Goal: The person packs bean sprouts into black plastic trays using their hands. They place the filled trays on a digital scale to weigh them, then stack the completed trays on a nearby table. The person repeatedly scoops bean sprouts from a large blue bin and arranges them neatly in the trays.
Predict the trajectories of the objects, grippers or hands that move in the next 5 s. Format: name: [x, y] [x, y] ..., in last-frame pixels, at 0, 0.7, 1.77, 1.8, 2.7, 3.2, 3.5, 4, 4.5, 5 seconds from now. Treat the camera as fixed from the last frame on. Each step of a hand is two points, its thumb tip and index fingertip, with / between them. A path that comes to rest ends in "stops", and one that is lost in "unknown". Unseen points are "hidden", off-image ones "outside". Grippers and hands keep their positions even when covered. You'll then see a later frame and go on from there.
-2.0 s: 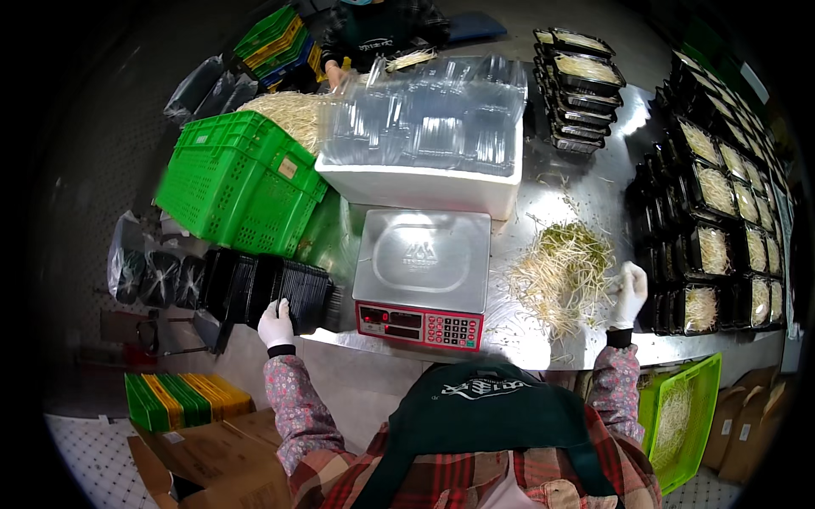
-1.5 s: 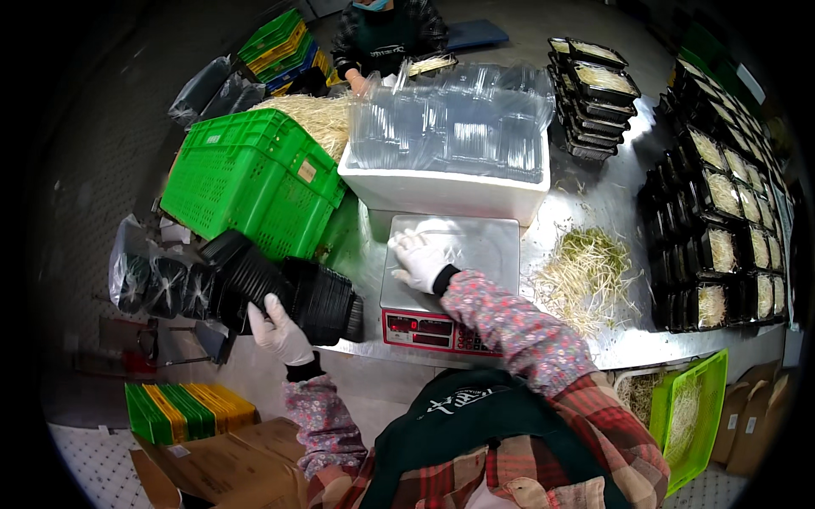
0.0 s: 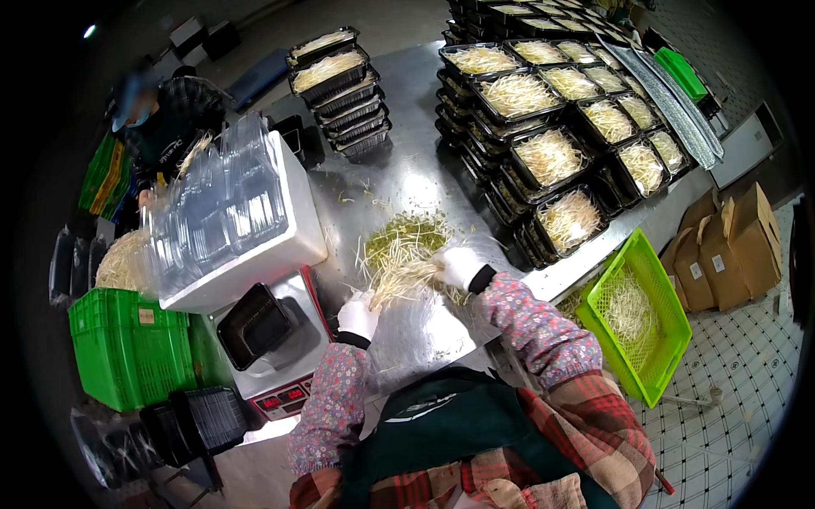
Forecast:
black plastic tray: [255, 326] [255, 326] [255, 326] [255, 326] [304, 320] [273, 331] [270, 337] stops
handful of bean sprouts: [405, 279] [410, 312] [402, 313] [397, 313] [305, 303] [281, 331] [276, 338] stops
left hand: [378, 307]/[371, 290] [406, 345]/[395, 317] [377, 350]/[368, 332] [368, 353]/[359, 338] [302, 355]/[290, 351] [285, 373]/[269, 366] [271, 368]/[254, 353] [277, 360]/[273, 350] [278, 365]/[255, 347] [414, 306]/[366, 271]
right hand: [437, 274]/[435, 265] [433, 308]/[420, 274] [425, 316]/[420, 273] [422, 320]/[418, 271] [319, 324]/[302, 294] [359, 254]/[356, 242] [353, 323]/[342, 290] [277, 326]/[263, 295] [363, 331]/[348, 305] [460, 252]/[488, 227]

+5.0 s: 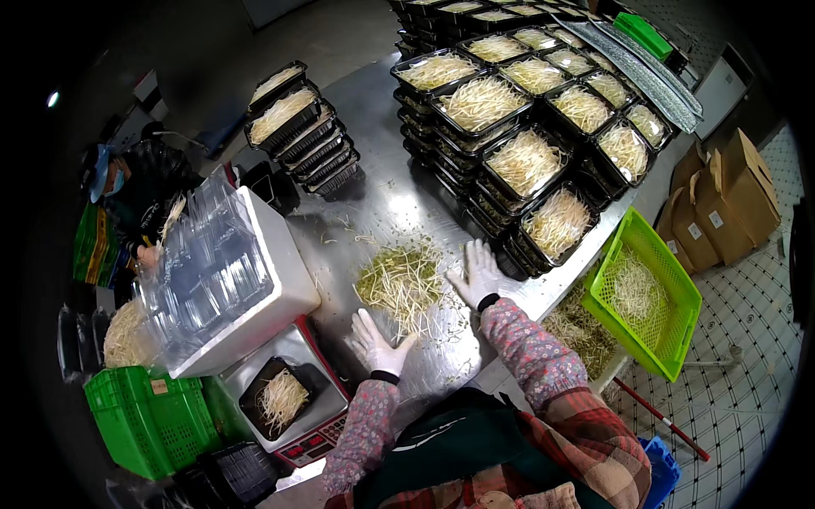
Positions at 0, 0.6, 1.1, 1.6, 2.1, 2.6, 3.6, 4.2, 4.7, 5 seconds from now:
pile of sprout scraps and green husks: [401, 284] [404, 285] [415, 307] [400, 288] stops
left hand: [415, 336]/[360, 311] [389, 296]/[364, 281] [361, 306]/[333, 301] [438, 364]/[414, 325] [392, 291]/[382, 265] [417, 363]/[382, 322] [405, 343]/[396, 326] [411, 357]/[382, 310] [387, 345]/[379, 334] [406, 358]/[403, 346]
right hand: [451, 273]/[474, 241] [393, 244]/[386, 224] [362, 285]/[350, 279] [447, 338]/[420, 304] [411, 277]/[394, 260] [455, 336]/[438, 279] [426, 310]/[415, 295] [437, 331]/[416, 288] [457, 297]/[451, 286] [443, 305]/[435, 294]

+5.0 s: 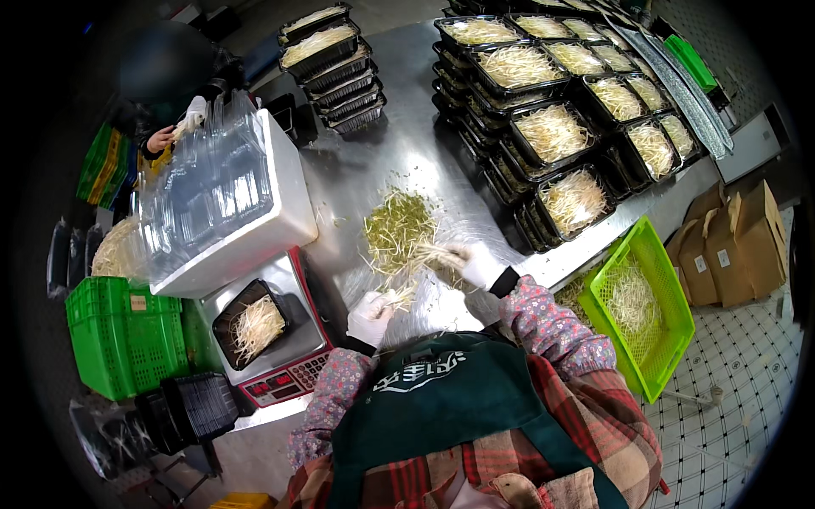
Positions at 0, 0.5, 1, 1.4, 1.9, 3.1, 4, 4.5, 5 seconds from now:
small handful of bean sprouts: hidden [401, 290] [401, 290] [407, 284] [408, 297] [402, 297] [369, 270] [257, 320] hidden
left hand: [394, 311]/[393, 297] [384, 329]/[371, 308] [394, 341]/[364, 295] [390, 304]/[387, 292] [397, 330]/[383, 301] [381, 338]/[372, 325] [249, 383]/[239, 374] [232, 359]/[219, 345] [259, 332]/[249, 313]
right hand: [442, 262]/[436, 250] [431, 232]/[435, 228] [433, 245]/[437, 242] [430, 283]/[430, 275] [433, 294]/[422, 262] [416, 308]/[413, 275] [378, 279]/[378, 268] [267, 314]/[249, 303] [263, 330]/[254, 312]

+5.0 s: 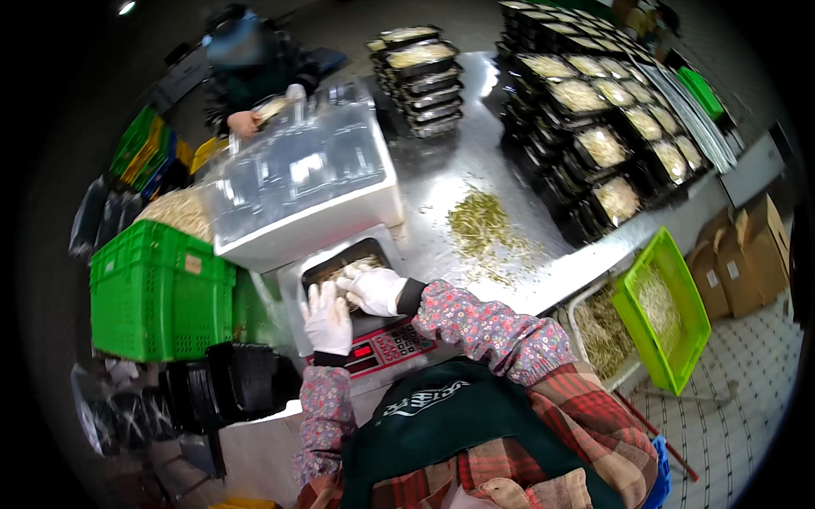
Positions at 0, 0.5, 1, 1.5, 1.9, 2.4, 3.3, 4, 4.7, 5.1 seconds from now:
few bean sprout strands: hidden hidden hidden [456, 293] [482, 280] [474, 289] [481, 283] [399, 245] hidden hidden
left hand: [341, 302]/[330, 284] [398, 311]/[382, 276] [487, 311]/[486, 259] [453, 298]/[452, 285] [473, 303]/[474, 287] [467, 335]/[447, 292] [462, 320]/[460, 300] [456, 349]/[456, 330] [345, 306]/[331, 289] [425, 329]/[393, 286]
right hand: [350, 297]/[340, 281] [476, 292]/[472, 269] [515, 293]/[529, 245] [530, 264]/[533, 261] [499, 275]/[496, 269] [483, 233]/[487, 236] [488, 295]/[484, 259] [408, 253]/[404, 244] [341, 295]/[341, 283] [495, 287]/[524, 243]

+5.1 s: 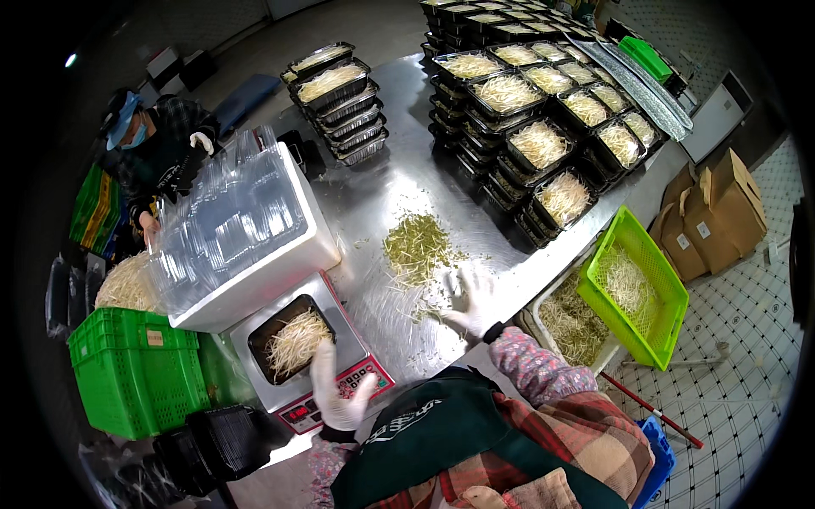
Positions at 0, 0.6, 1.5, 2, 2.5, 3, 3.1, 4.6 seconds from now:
pile of sprout scraps and green husks: [416, 248] [415, 250] [438, 277] [471, 279] hidden hidden hidden hidden
left hand: [370, 378]/[327, 345] [430, 296]/[371, 269] [421, 277]/[391, 254] [476, 296]/[454, 256] [445, 259]/[419, 236] [521, 394]/[531, 383] [521, 395]/[531, 385] [570, 464]/[555, 454]
right hand: [443, 313]/[465, 264] [419, 220]/[437, 190] [416, 263]/[405, 256] [466, 277]/[460, 264] [581, 380]/[593, 371] [518, 433]/[516, 438] [517, 434]/[514, 440] [593, 504]/outside

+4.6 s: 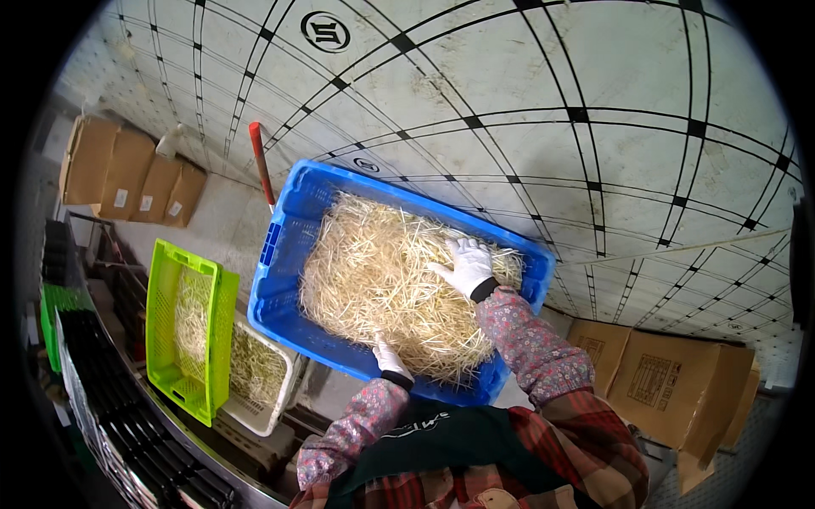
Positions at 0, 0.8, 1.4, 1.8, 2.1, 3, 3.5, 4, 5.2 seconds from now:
large bundle of bean sprouts: [439, 305] [451, 304] [463, 314] [438, 322] [274, 379] outside outside outside outside
left hand: [381, 332]/[383, 334] [414, 318]/[428, 315] [393, 319]/[426, 304] [358, 325]/[391, 291] [270, 396]/[277, 343] outside outside outside outside
right hand: [430, 267]/[453, 236] [422, 272]/[445, 241] [417, 320]/[439, 278] [375, 331]/[384, 279] [271, 407]/[244, 364] outside outside outside outside

